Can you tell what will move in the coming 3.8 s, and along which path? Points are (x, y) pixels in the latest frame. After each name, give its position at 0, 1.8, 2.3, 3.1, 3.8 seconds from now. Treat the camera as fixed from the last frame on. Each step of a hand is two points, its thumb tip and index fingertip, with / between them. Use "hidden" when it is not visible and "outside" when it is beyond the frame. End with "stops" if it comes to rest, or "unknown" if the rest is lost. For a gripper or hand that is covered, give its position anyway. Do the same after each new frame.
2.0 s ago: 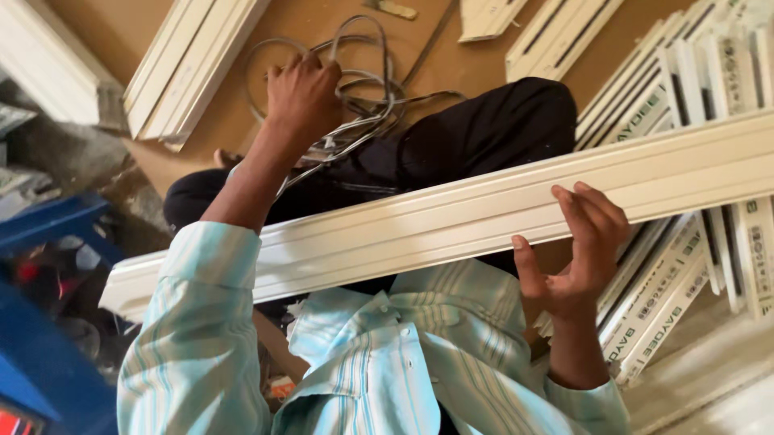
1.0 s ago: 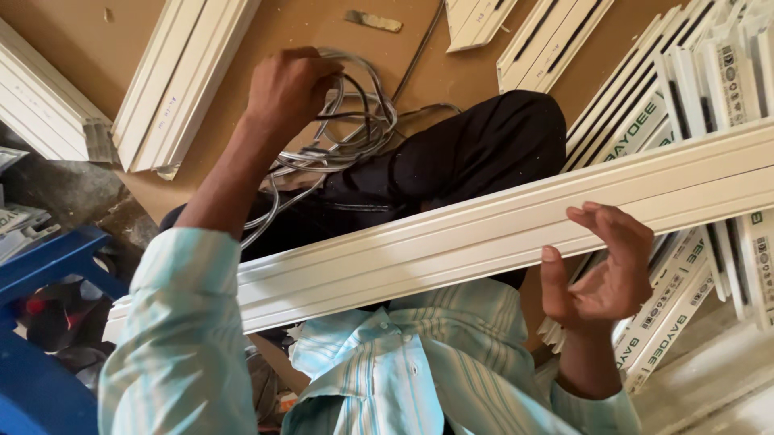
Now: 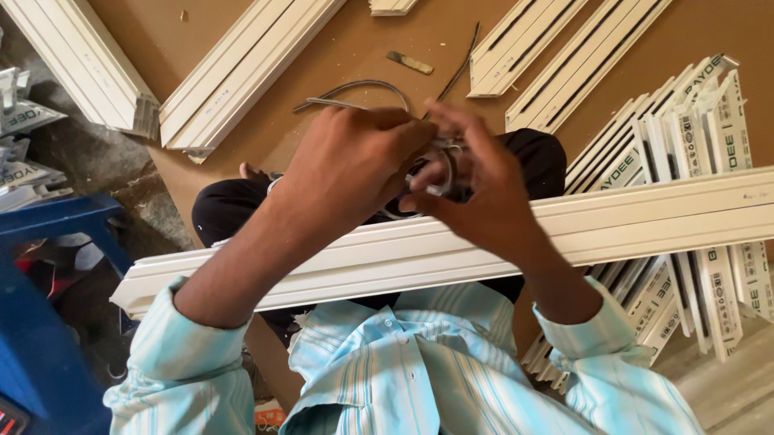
tangle of grey weatherstrips: (429, 169) (361, 153) stops
short dark weatherstrip: hidden (642, 282) (652, 224) (648, 227) hidden
long grey weatherstrip: hidden (300, 175) (345, 205) (352, 205) (378, 207)
left hand: (410, 159)/(430, 130) (224, 145)/(222, 135) (493, 272)/(495, 268) (517, 284)/(519, 272) (515, 294)/(513, 286)
right hand: (405, 200)/(431, 104) outside (609, 235)/(588, 243) (517, 274)/(516, 282) (511, 302)/(511, 263)

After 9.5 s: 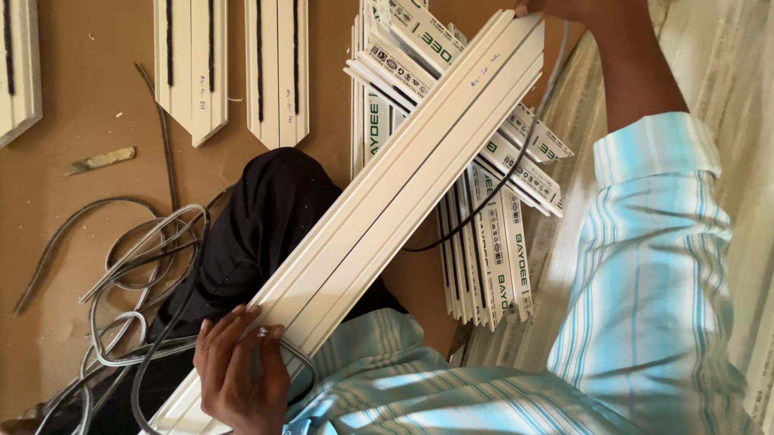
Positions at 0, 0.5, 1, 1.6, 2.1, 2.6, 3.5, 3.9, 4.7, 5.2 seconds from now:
pair of long white PVC profiles: (357, 236) (356, 236) (353, 239) (348, 239) (350, 238) (347, 249) (351, 245) (347, 242) (339, 258) (334, 272)
short dark weatherstrip: (514, 167) (514, 167) (514, 167) (514, 167) (514, 167) (514, 167) (504, 164) (709, 149) (489, 45) (428, 123)
short dark weatherstrip: hidden hidden hidden (477, 62) (449, 96) (448, 101) (448, 101) (448, 101) (439, 116) (326, 251)
long grey weatherstrip: (137, 393) (138, 389) (138, 386) (133, 386) (137, 384) (136, 393) (135, 400) (136, 396) (135, 405) (141, 408)
left hand: (272, 326)/(268, 330) (271, 330)/(268, 332) (272, 330)/(264, 328) (272, 327)/(267, 330) (273, 331)/(269, 333) (274, 331)/(270, 337) (275, 334)/(274, 337) (278, 330)/(275, 337) (278, 336)/(273, 337) (277, 358)/(270, 364)

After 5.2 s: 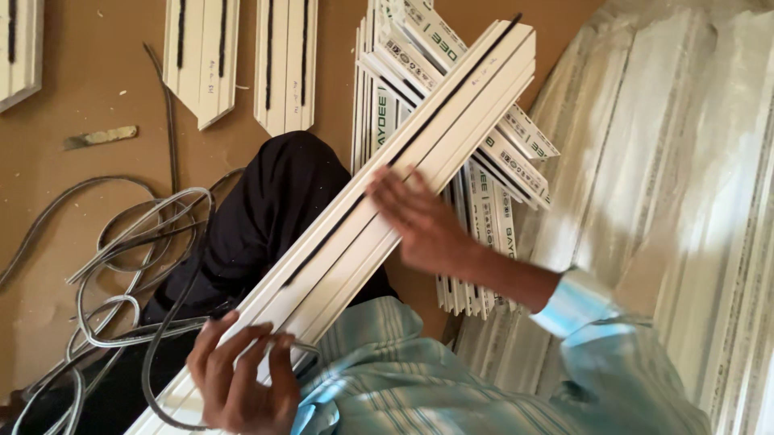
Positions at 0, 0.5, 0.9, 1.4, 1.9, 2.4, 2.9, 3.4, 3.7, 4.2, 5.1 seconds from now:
pair of long white PVC profiles: (339, 251) (330, 255) (339, 243) (340, 242) (338, 245) (327, 273) (327, 271) (312, 280) (315, 279) (319, 276) (321, 276)
short dark weatherstrip: (447, 99) (436, 107) (444, 99) (444, 97) (443, 96) (431, 106) (427, 115) (417, 124) (415, 126) (416, 129) (411, 134)
short dark weatherstrip: (333, 230) (312, 252) (327, 235) (326, 234) (323, 235) (334, 224) (326, 236) (297, 269) (301, 262) stops
long grey weatherstrip: (146, 377) (111, 395) (138, 375) (137, 375) (116, 392) (122, 397) (115, 400) outside (106, 410) (123, 388) (119, 409)
left hand: (282, 333)/(277, 338) (295, 332)/(292, 333) (332, 298)/(329, 304) (318, 301)/(323, 306) (302, 320)/(300, 337) (336, 292)/(329, 296) (320, 299)/(302, 296) (262, 369)/(264, 378) (263, 352)/(269, 332) (253, 280)/(268, 278) (279, 292)/(281, 301)
right hand: (410, 216)/(371, 188) (386, 242)/(346, 209) (412, 191)/(380, 147) (412, 180)/(382, 144) (412, 171)/(381, 143) (415, 164)/(384, 140) (415, 166)/(384, 146) (413, 162)/(386, 145) (408, 168)/(384, 144) (404, 178)/(382, 147) (388, 180)/(379, 150)

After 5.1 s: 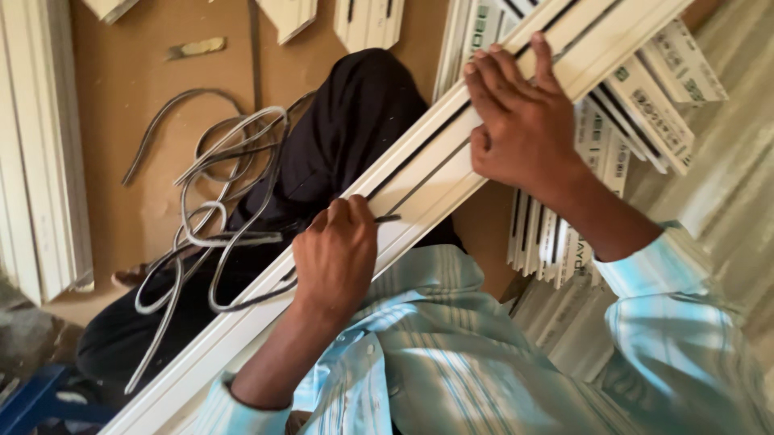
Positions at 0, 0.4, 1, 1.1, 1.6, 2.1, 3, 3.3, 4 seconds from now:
pair of long white PVC profiles: (393, 208) (388, 205) (388, 211) (388, 212) (388, 212) (387, 204) (382, 203) (382, 204) (371, 232)
short dark weatherstrip: (522, 51) (517, 52) (521, 52) (520, 51) (519, 51) (512, 56) (512, 60) (511, 60) (508, 67)
long grey weatherstrip: (213, 292) (215, 289) (207, 294) (208, 295) (201, 303) (180, 328) (226, 279) (226, 280) (243, 281)
left hand: (351, 217)/(351, 226) (353, 207)/(348, 212) (356, 221)/(354, 223) (356, 220)/(355, 219) (349, 224)/(340, 227) (274, 294)/(255, 299) (209, 338)/(196, 340) (207, 342)/(197, 340) (386, 216)/(378, 193)
right hand: (482, 110)/(477, 70) (481, 117)/(469, 70) (486, 119)/(477, 70) (486, 118)/(477, 70) (487, 117)/(476, 72) (472, 124)/(467, 72) (473, 127)/(465, 75) (473, 128)/(466, 75) (382, 216)/(364, 175)

